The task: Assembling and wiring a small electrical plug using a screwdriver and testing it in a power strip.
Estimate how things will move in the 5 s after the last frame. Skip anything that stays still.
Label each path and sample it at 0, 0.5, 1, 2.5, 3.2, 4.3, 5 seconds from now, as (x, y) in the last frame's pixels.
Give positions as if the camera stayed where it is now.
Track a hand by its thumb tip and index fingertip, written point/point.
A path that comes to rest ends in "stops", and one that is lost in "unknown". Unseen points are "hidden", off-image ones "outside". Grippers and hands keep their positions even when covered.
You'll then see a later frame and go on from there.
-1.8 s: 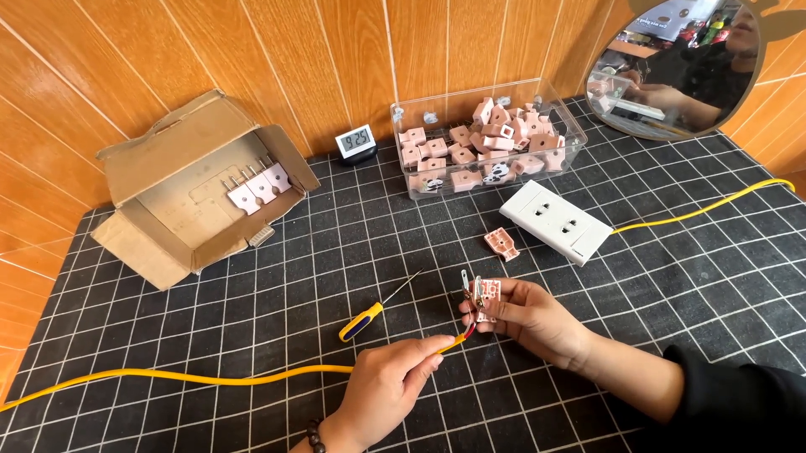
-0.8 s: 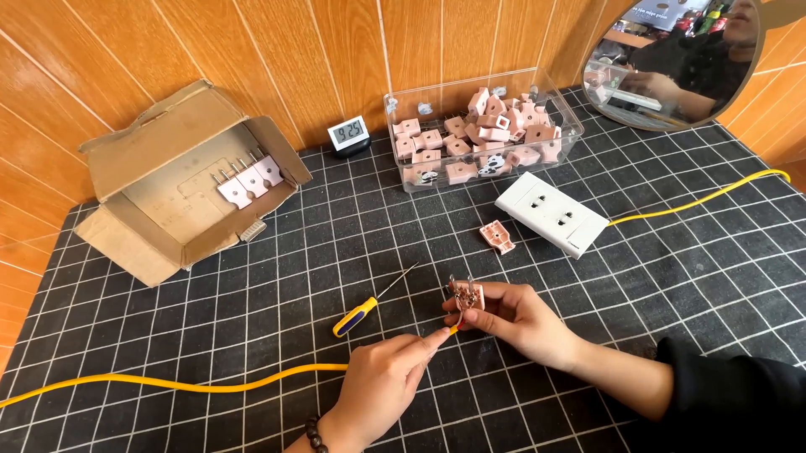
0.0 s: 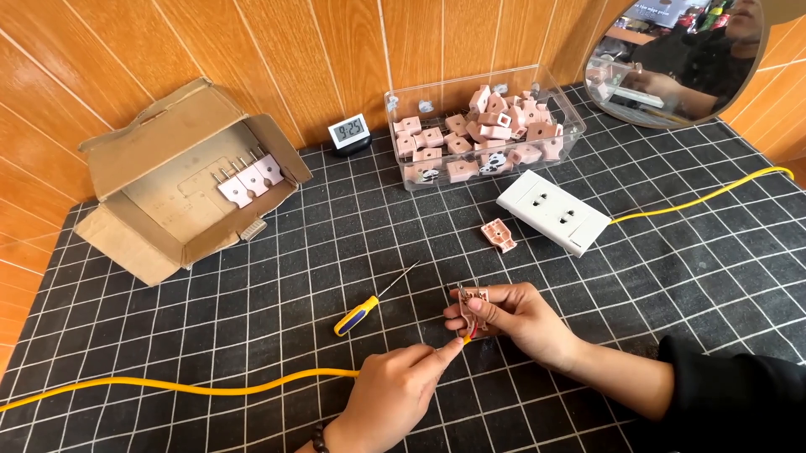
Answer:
pink plug body: (475, 307) (470, 316) (463, 356) (471, 322) (472, 318) (476, 312) (475, 310)
pink plug cover: (499, 234) (499, 234) (499, 234) (417, 313) (414, 308) (416, 329) (429, 301)
left hand: (434, 363)/(463, 338) (446, 353)/(454, 335) (450, 353)/(452, 344) (407, 326)/(412, 302) (431, 331)/(437, 307) (423, 340)/(421, 320) (434, 329)/(429, 302)
right hand: (472, 303)/(449, 298) (464, 317)/(450, 327) (454, 369)/(447, 378) (465, 322)/(451, 330) (466, 316)/(452, 324) (470, 306)/(453, 313) (469, 305)/(452, 311)

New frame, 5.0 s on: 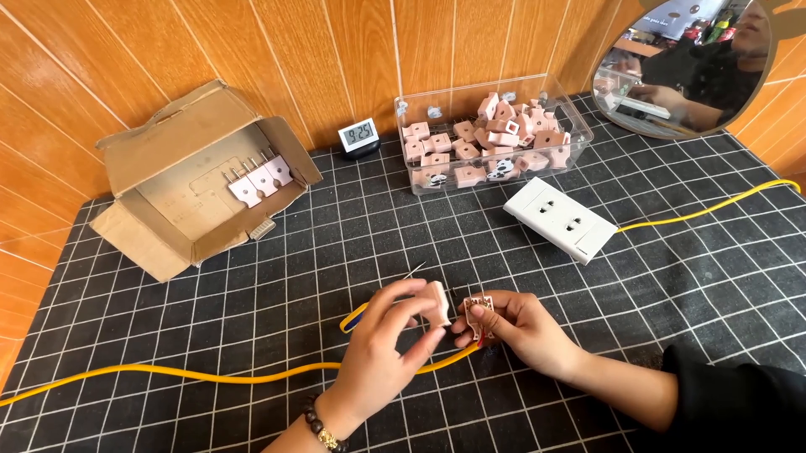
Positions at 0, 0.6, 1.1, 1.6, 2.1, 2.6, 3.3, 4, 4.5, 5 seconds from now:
pink plug body: (480, 315) (481, 333) (479, 327) (478, 325) (479, 321) (485, 301) (491, 292) (480, 304) (472, 321) (475, 321)
pink plug cover: (436, 305) (472, 336) (469, 331) (468, 328) (469, 322) hidden hidden hidden hidden hidden
left hand: (439, 332)/(435, 305) (476, 363)/(475, 338) (470, 356)/(469, 337) (464, 355)/(467, 329) (470, 350)/(472, 325) (478, 355)/(470, 316) (447, 354)/(474, 335) (489, 355)/(482, 326) (478, 348)/(478, 322) (471, 353)/(478, 328)
right hand: (474, 310)/(457, 315) (468, 334)/(455, 334) (467, 335)/(452, 331) (467, 343)/(459, 340) (469, 340)/(456, 333) (475, 312)/(460, 299) (484, 295)/(466, 288) (476, 305)/(463, 315) (471, 338)/(447, 326) (467, 342)/(452, 331)

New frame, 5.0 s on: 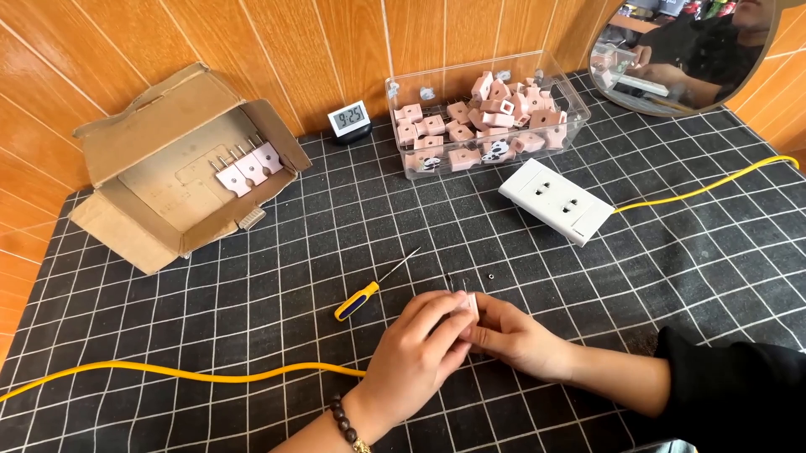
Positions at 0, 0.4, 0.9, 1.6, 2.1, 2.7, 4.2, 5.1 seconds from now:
pink plug body: (470, 307) (469, 331) (468, 353) (481, 288) (470, 297) (464, 312) (454, 313) (458, 316)
small dark screw: (450, 277) (450, 277) hidden hidden (463, 316) hidden hidden hidden
left hand: (467, 339)/(472, 314) (439, 317)/(442, 299) (453, 291)/(442, 298) (399, 326)/(410, 328) (458, 328)/(461, 317) (467, 330)/(440, 303) (454, 317)/(459, 298) (457, 324)/(452, 304)
right hand: (462, 328)/(447, 317) (461, 352)/(446, 345) (464, 382)/(452, 369) (474, 298)/(456, 296) (467, 317)/(445, 298) (464, 337)/(441, 310) (482, 281)/(480, 274) (474, 312)/(455, 312)

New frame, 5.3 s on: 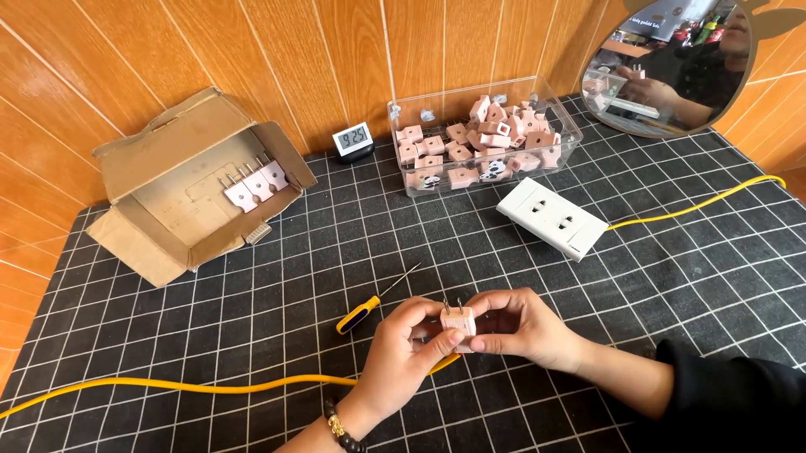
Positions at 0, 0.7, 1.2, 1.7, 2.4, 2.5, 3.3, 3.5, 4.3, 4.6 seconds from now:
pink plug body: (460, 325) (475, 300) (474, 296) (478, 285) (477, 286) (477, 287) (471, 284) stops
yellow and blue screwdriver: (370, 305) (371, 302) (352, 253) (404, 292) (407, 309) (407, 310) (424, 309) (435, 306) (431, 315) (430, 318)
yellow cable: (236, 390) (238, 376) (227, 371) (249, 364) (250, 363) (251, 364) (247, 359) stops
left hand: (461, 336)/(455, 318) (374, 313)/(369, 289) (356, 264)/(358, 247) (410, 307)/(409, 282) (415, 307)/(409, 309) (415, 307)/(409, 310) (428, 322)/(419, 314) (440, 332)/(433, 299) (443, 341)/(448, 316) (444, 340)/(452, 310)
right hand: (472, 347)/(460, 326) (477, 315)/(470, 301) (474, 307)/(471, 296) (476, 299)/(477, 288) (475, 299)/(476, 288) (474, 301)/(478, 289) stops

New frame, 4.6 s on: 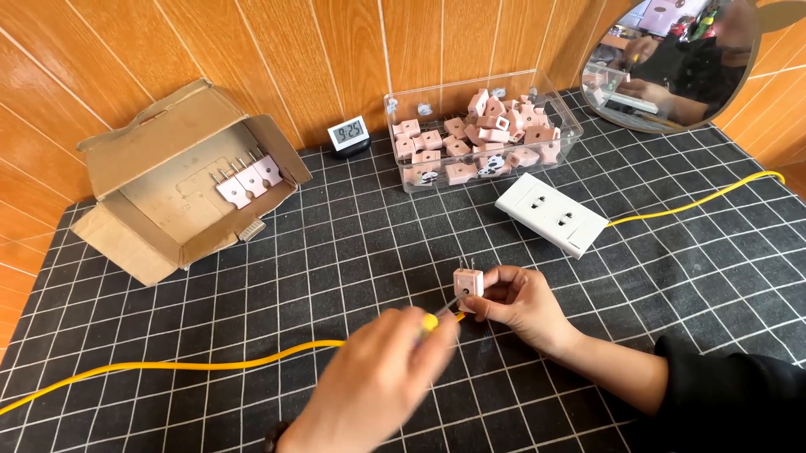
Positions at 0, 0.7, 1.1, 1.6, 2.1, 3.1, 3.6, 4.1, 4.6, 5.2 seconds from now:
pink plug body: (469, 286) (469, 284) (467, 284) (466, 284) (469, 279) (499, 310) (479, 362) (410, 306) (408, 313) (430, 328)
yellow and blue screwdriver: (429, 322) (438, 313) (428, 319) (409, 306) (423, 300) (344, 296) stops
white power strip: (552, 214) (552, 214) (552, 214) (552, 214) (552, 214) (552, 214) (552, 214) (548, 215) (456, 321) (453, 333)
yellow cable: (237, 365) (236, 364) (236, 365) (237, 367) (237, 368) (245, 401) (229, 423) (185, 368) (187, 373) (211, 382)
left hand: (444, 344)/(452, 314) (435, 333)/(444, 332) (446, 345)/(449, 320) (422, 317)/(410, 278) (414, 313)/(427, 306) (459, 358)/(462, 332) (475, 382)/(486, 352) (408, 317)/(411, 292) (413, 325)/(412, 298) (440, 339)/(421, 329)
right hand: (468, 304)/(476, 295) (466, 301)/(474, 293) (468, 300)/(473, 292) (468, 299)/(472, 291) (468, 291)/(472, 289) (515, 317)/(481, 301) (490, 375)/(474, 362) (526, 247)/(578, 206) (481, 355)/(457, 277) (462, 383)/(446, 293)

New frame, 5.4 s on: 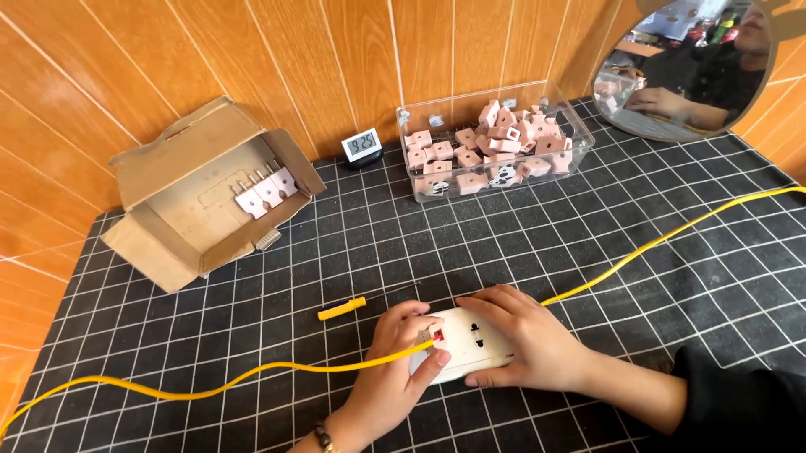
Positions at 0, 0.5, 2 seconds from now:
left hand: (445, 353)/(437, 320) (453, 372)/(434, 310) (454, 375)/(438, 310)

